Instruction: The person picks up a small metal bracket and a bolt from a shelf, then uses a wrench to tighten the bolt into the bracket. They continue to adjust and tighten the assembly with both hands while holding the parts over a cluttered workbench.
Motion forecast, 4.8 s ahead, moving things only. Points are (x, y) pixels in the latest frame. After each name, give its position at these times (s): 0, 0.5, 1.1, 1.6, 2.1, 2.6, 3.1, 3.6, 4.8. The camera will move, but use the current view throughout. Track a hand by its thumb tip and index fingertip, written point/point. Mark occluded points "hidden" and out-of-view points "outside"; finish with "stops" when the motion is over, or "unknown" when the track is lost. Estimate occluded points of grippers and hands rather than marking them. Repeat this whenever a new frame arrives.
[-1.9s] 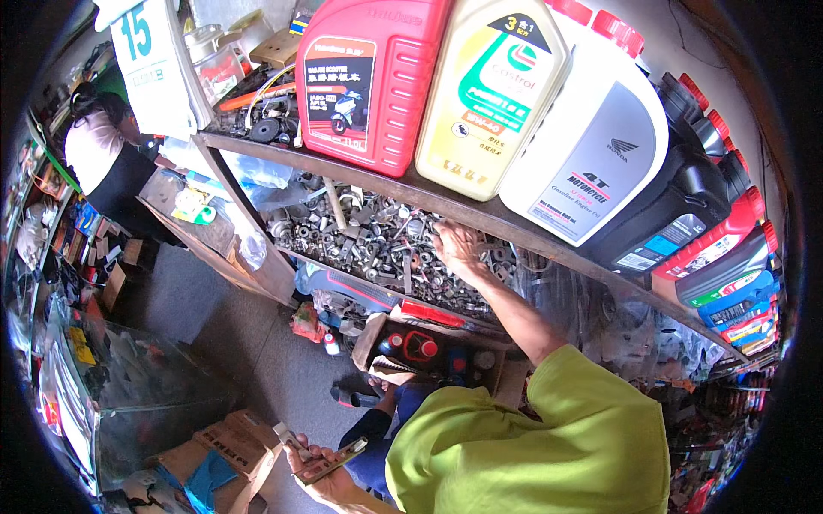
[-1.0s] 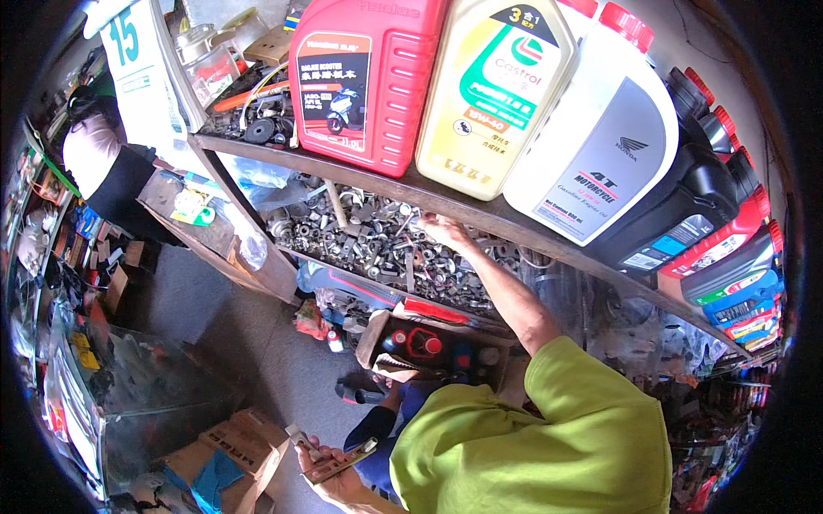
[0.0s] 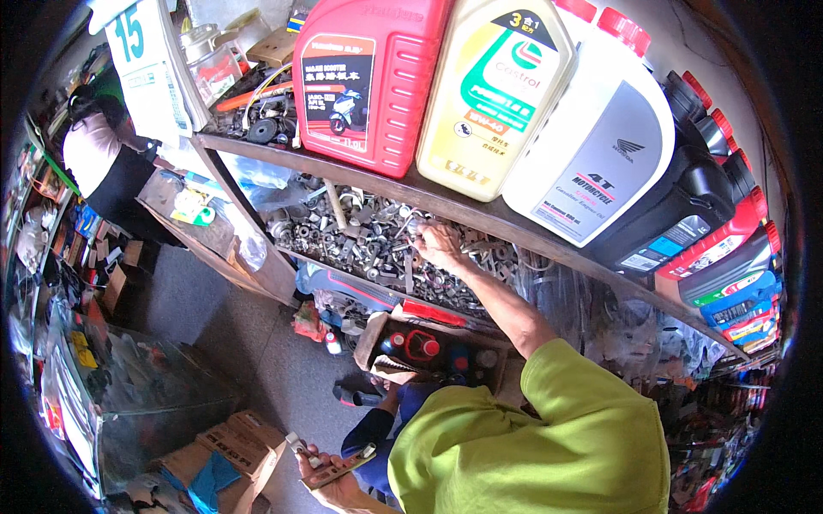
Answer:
long perforated metal bracket: (339, 466) (340, 468) (340, 467) (335, 459) (304, 459) (296, 457) (306, 459) (300, 458) (329, 485)
small bent metal bracket: (298, 445) (298, 444) (300, 444) (287, 425) (250, 445) (256, 441) (261, 437) hidden hidden
thin long bolt: hidden hidden hidden hidden hidden hidden (305, 456) (294, 468) (404, 246)
left hand: (297, 454)/(302, 445) (295, 461)/(301, 450) (297, 460)/(304, 451) (290, 446)/(289, 423) (271, 468)/(263, 446) (286, 466)/(267, 446) (291, 463)/(275, 438) (306, 463)/(283, 443) (312, 484)/(315, 473)
right hand: (416, 244)/(419, 236) (410, 232)/(405, 224) (408, 238)/(403, 232) (355, 384)/(350, 380) (356, 469)/(339, 444) (346, 475)/(317, 452) (328, 462)/(303, 450) (320, 477)/(298, 469) (407, 239)/(412, 230)

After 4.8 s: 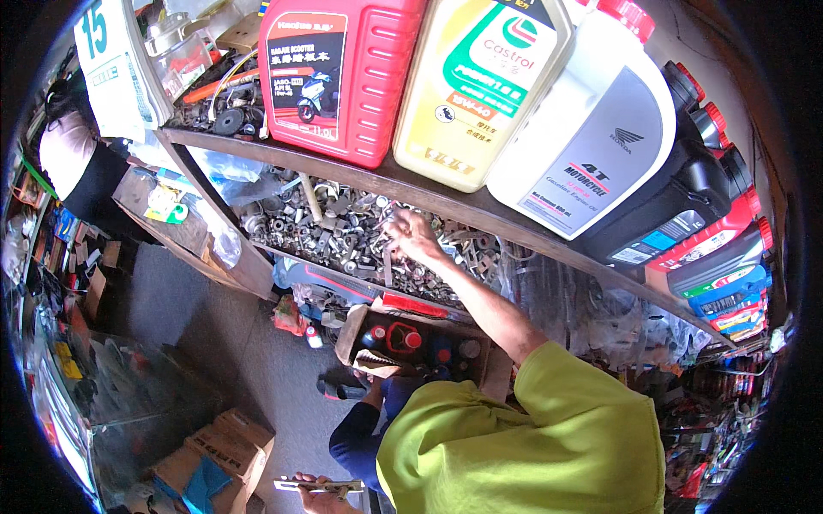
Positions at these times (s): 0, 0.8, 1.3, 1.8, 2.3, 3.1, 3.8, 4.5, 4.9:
long perforated metal bracket: (319, 486) (325, 476) (324, 476) (328, 472) (301, 445) (269, 484) (287, 484) (268, 472) (320, 487)
small bent metal bracket: hidden hidden hidden hidden hidden (243, 472) (262, 471) (248, 454) (253, 449)
brass-coloured bolt: hidden hidden hidden hidden hidden (277, 496) (295, 489) (268, 482) (271, 474)
left hand: (302, 485)/(304, 474) (309, 473)/(314, 463) (306, 475)/(313, 466) (308, 472)/(309, 463) (285, 447)/(277, 432) (284, 487)/(257, 473) (300, 480)/(264, 483) (285, 477)/(259, 462) (285, 475)/(283, 454)
right hand: (386, 230)/(391, 220) (392, 226)/(384, 211) (394, 214)/(397, 209) (389, 216)/(393, 211) (319, 349)/(309, 346) (299, 502)/(282, 493) (310, 492)/(290, 479) (286, 489)/(274, 465) (268, 472)/(279, 455)

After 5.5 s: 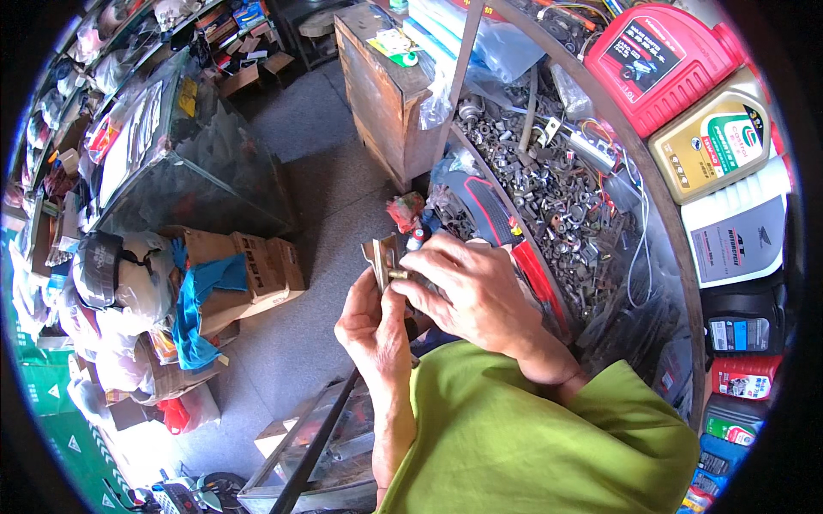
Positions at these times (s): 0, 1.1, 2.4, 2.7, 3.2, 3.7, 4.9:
long perforated metal bracket: (385, 279) (405, 294) (409, 312) (427, 321) (410, 307) (415, 308) (393, 295)
small bent metal bracket: (390, 251) (398, 264) (417, 259) (448, 308) (397, 268) (409, 274) (379, 312)
brass-coloured bolt: (397, 274) hidden (394, 297) (410, 312) (399, 288) (402, 287) (418, 303)
left hand: (395, 286)/(382, 263) (412, 299)/(391, 277) (412, 302)/(416, 280) (426, 316)/(433, 296) (399, 294)/(404, 275) (406, 294)/(399, 269) (401, 313)/(373, 290)
right hand: (406, 288)/(412, 270) (426, 292)/(424, 283) (428, 257)/(408, 247) (412, 257)/(403, 263) (430, 279)/(419, 259) (431, 254)/(423, 255) (415, 319)/(432, 301)

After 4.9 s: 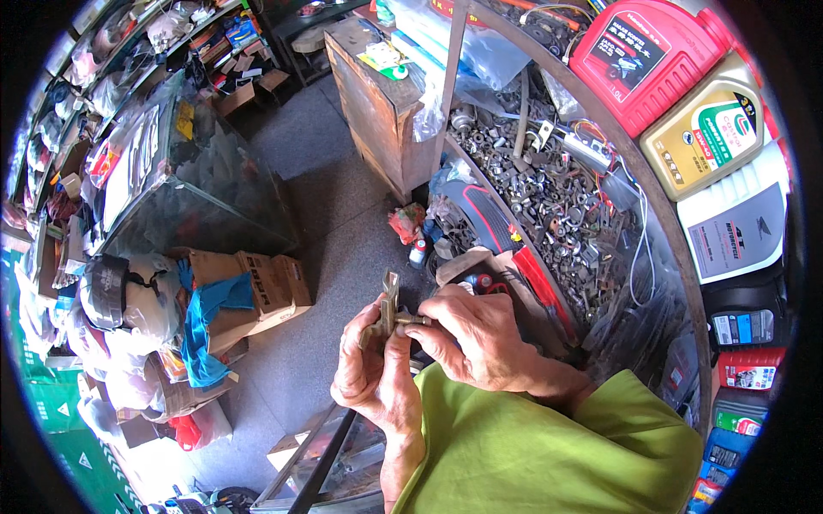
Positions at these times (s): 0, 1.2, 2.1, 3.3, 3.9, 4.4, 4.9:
long perforated metal bracket: (390, 312) (412, 319) (403, 321) (413, 315) (411, 307) (400, 320) (397, 316)
small bent metal bracket: (377, 329) (426, 328) (418, 323) (397, 333) (391, 329) (400, 284) (399, 280)
brass-coloured bolt: (413, 319) (438, 336) (427, 335) (432, 327) (431, 319) (418, 310) (407, 303)
left hand: (399, 329)/(370, 308) (429, 345)/(404, 328) (415, 345)/(393, 325) (418, 340)/(394, 316) (425, 336)/(396, 312) (418, 328)/(387, 297) (408, 324)/(383, 290)
right hand: (410, 335)/(426, 316) (442, 328)/(454, 338) (431, 336)/(436, 342) (434, 334)/(449, 325) (428, 329)/(437, 312) (415, 324)/(433, 307) (414, 318)/(429, 296)

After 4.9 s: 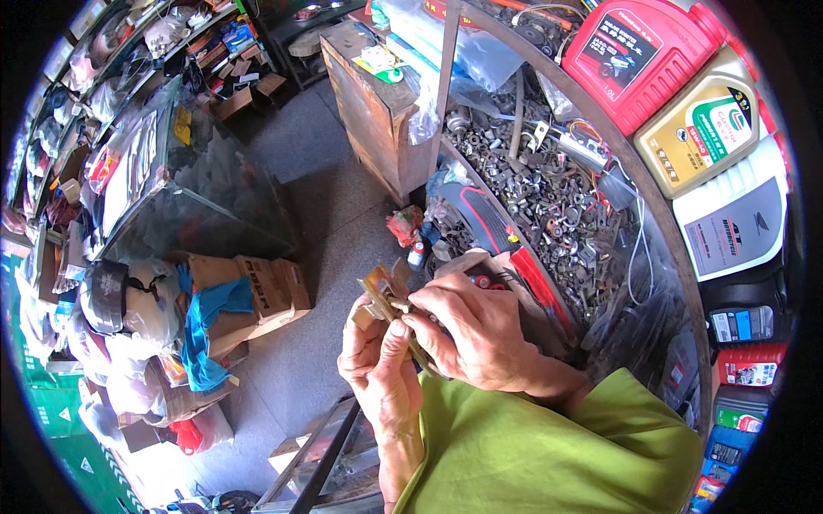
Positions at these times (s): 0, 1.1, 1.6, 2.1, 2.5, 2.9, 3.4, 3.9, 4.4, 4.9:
long perforated metal bracket: (391, 317) (412, 310) (418, 314) (414, 320) (411, 318) (418, 320) (417, 318) (420, 321) (415, 315) (396, 332)
small bent metal bracket: (392, 283) (397, 330) (428, 325) (395, 338) (391, 335) (398, 339) (397, 335) (399, 341) (423, 325) (386, 288)
brass-coloured bolt: (400, 305) (425, 318) (437, 336) (431, 328) (427, 327) (433, 326) (433, 323) (437, 329) (436, 333) (378, 316)
left hand: (402, 325)/(377, 292) (423, 338)/(399, 311) (437, 346)/(408, 322) (426, 345)/(389, 318) (425, 343)/(378, 309) (434, 344)/(395, 315) (433, 344)/(403, 317) (431, 348)/(398, 322) (430, 349)/(404, 329) (380, 337)/(358, 287)
right hand: (407, 319)/(421, 298) (421, 323)/(421, 311) (434, 338)/(436, 327) (425, 354)/(441, 327) (429, 339)/(445, 318) (429, 335)/(448, 324) (426, 346)/(445, 311) (431, 340)/(444, 317) (422, 347)/(436, 325) (475, 286)/(460, 304)

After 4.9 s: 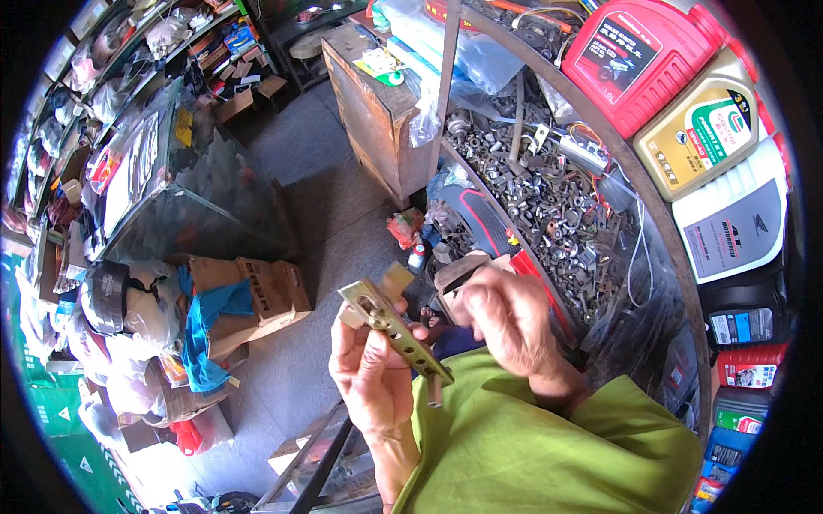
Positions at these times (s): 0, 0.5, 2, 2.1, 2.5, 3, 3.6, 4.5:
long perforated metal bracket: (396, 334) (391, 339) (318, 318) (312, 317) (239, 312) (151, 347) (171, 361) (200, 334)
small bent metal bracket: (386, 290) (388, 303) (280, 291) (275, 290) (201, 291) (132, 341) (153, 352) (192, 370)
brass-coloured bolt: (378, 319) (363, 312) (287, 310) (281, 308) (207, 301) hidden hidden hidden
left hand: (380, 339)/(358, 290) (364, 328)/(360, 294) (287, 311)/(278, 308) (281, 310)/(273, 309) (207, 303)/(207, 305) (135, 352)/(136, 353) (163, 370)/(166, 367) (192, 366)/(196, 375)
right hand: (474, 289)/(460, 307) (420, 289)/(400, 282) (359, 337)/(342, 321) (354, 335)/(336, 321) (268, 321)/(261, 316) (165, 330)/(174, 331) (117, 226)/(122, 230) (145, 248)/(147, 245)

